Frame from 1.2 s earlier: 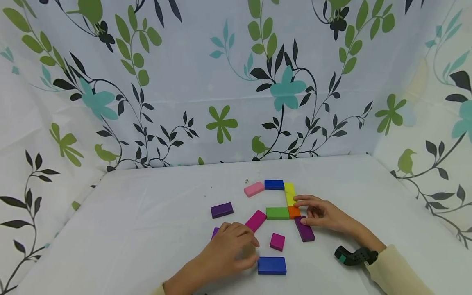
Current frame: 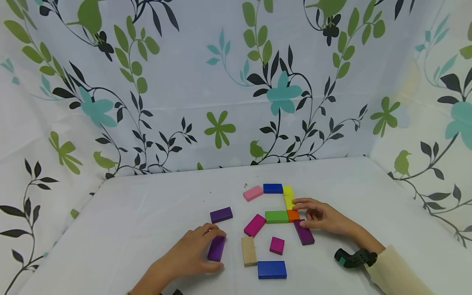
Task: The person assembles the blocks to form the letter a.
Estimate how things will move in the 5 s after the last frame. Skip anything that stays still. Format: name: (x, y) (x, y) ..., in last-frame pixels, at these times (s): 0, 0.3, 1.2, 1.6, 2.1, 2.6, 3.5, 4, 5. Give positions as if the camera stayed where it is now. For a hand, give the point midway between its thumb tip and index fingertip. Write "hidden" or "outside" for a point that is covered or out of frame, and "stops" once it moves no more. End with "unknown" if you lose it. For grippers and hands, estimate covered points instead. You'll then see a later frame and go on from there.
bright purple rectangular block: (216, 248) (216, 248) (215, 245) (217, 244) (225, 244) (238, 242) (264, 245) (281, 251) (298, 263)
left hand: (221, 250) (217, 248) (218, 246) (220, 245) (225, 244) (239, 243) (266, 245) (283, 252) (299, 265)

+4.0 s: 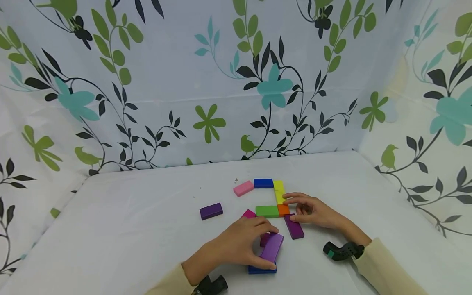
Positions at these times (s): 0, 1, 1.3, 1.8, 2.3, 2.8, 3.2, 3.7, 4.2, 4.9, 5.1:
bright purple rectangular block: (271, 247) (289, 258) (288, 257) (289, 257) (290, 260) stops
small magenta square block: (264, 240) hidden hidden hidden hidden (267, 240) (268, 240) (274, 240) (285, 241) (304, 244) (303, 243)
left hand: (273, 248) (289, 260) (287, 259) (285, 260) (284, 263) (272, 243) (266, 241) (272, 241) (284, 242) (301, 245) (301, 243)

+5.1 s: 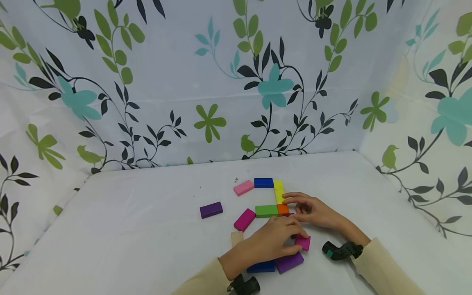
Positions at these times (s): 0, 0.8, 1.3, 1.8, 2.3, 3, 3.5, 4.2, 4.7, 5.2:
left hand: (300, 243) (299, 250) (297, 245) (291, 249) (285, 264) (283, 266) (281, 261) (268, 265) (261, 249) (239, 222)

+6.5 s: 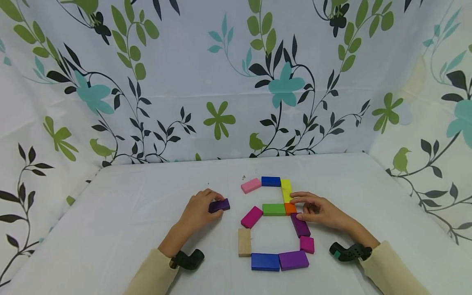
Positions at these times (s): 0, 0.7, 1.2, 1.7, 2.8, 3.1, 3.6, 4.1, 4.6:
dark purple rectangular block: (219, 206) (218, 205) (220, 203) (231, 203) (281, 220) (293, 227) (306, 234) (317, 242) (322, 245)
left hand: (219, 205) (217, 206) (219, 204) (230, 204) (279, 221) (291, 228) (304, 235) (314, 243) (318, 246)

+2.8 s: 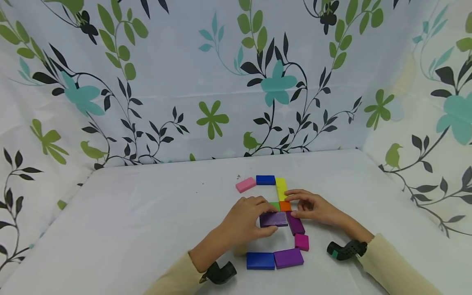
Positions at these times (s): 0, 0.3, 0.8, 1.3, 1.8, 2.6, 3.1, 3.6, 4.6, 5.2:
dark purple rectangular block: (274, 220) (286, 226) (298, 233) (309, 240) (314, 244) (314, 244) (316, 246) (320, 247) stops
left hand: (273, 220) (285, 227) (298, 233) (308, 240) (312, 244) (307, 242) (308, 243) (311, 245) stops

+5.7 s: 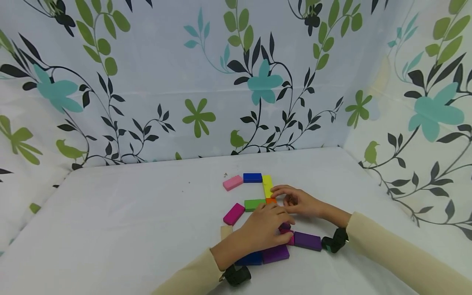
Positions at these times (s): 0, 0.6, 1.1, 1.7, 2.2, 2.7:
left hand: (288, 229) (256, 203) (235, 197) (224, 184) stops

